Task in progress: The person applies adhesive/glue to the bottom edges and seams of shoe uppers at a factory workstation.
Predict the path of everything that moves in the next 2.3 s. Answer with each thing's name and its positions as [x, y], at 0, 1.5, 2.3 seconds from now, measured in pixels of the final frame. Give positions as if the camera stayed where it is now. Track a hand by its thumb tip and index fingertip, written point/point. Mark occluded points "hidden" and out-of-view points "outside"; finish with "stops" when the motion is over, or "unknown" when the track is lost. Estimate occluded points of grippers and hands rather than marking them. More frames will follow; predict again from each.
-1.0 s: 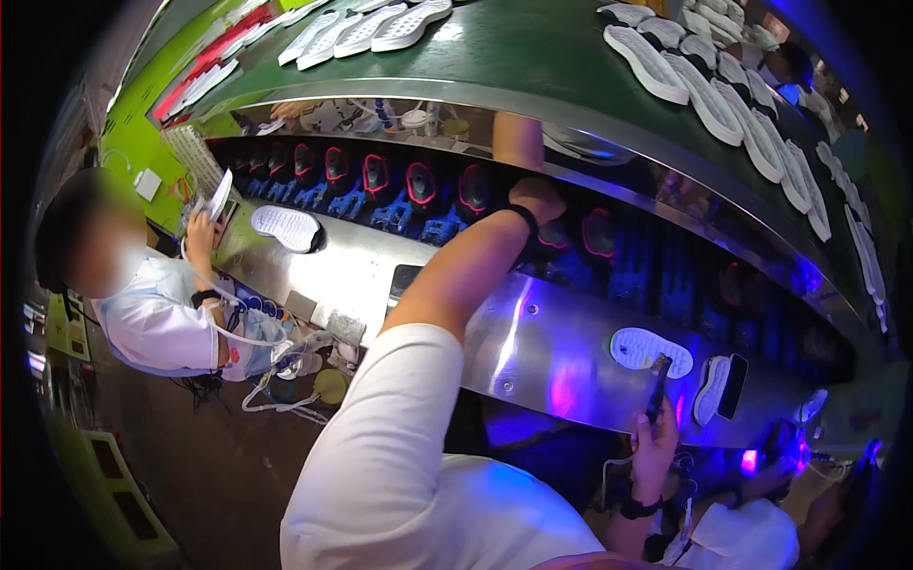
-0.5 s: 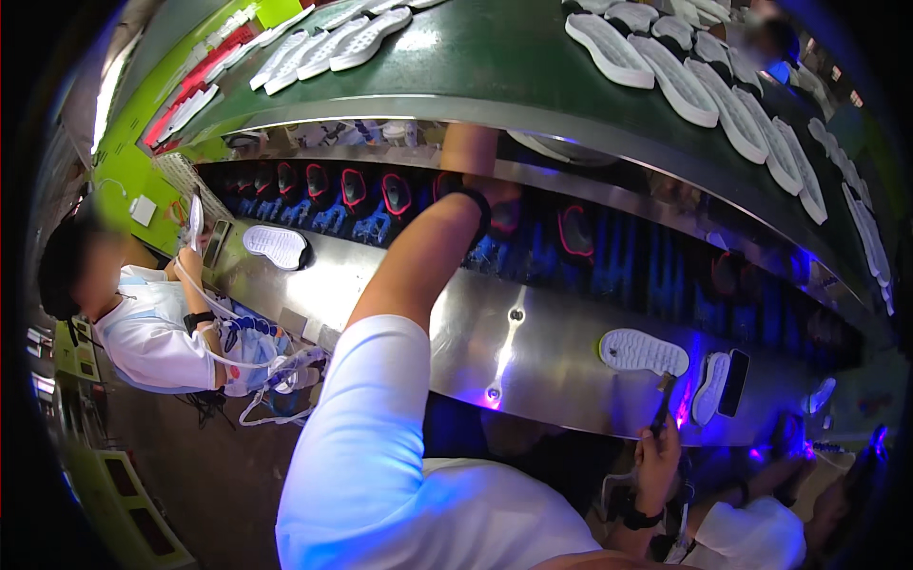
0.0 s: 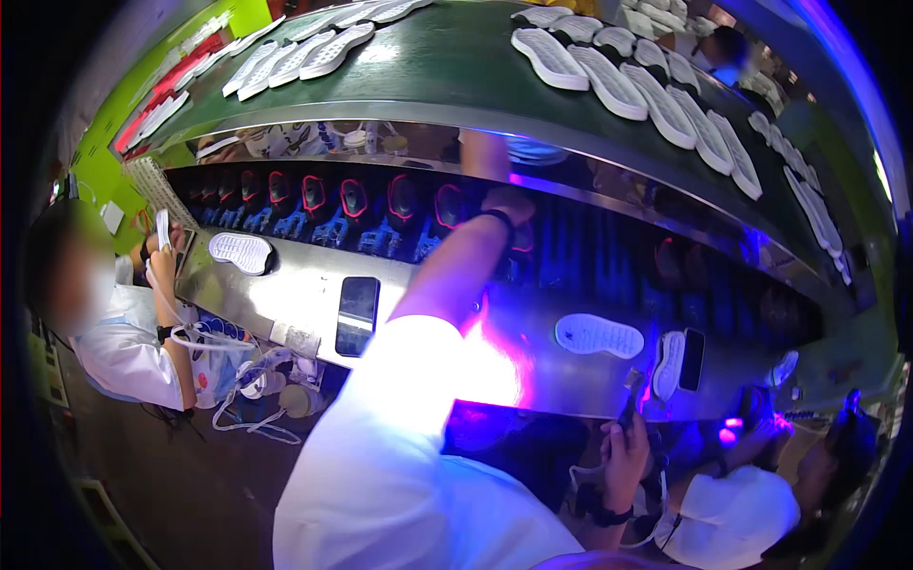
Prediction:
black shoe upper with red trim: [519, 239] [479, 404] [488, 396]
glue applicator brush with hose: [629, 402] [526, 437] [541, 444]
left hand: [527, 206]/[518, 196] [462, 441]/[479, 420] [489, 444]/[507, 403]
right hand: [616, 426]/[631, 404] [522, 449]/[526, 425] [541, 462]/[541, 440]

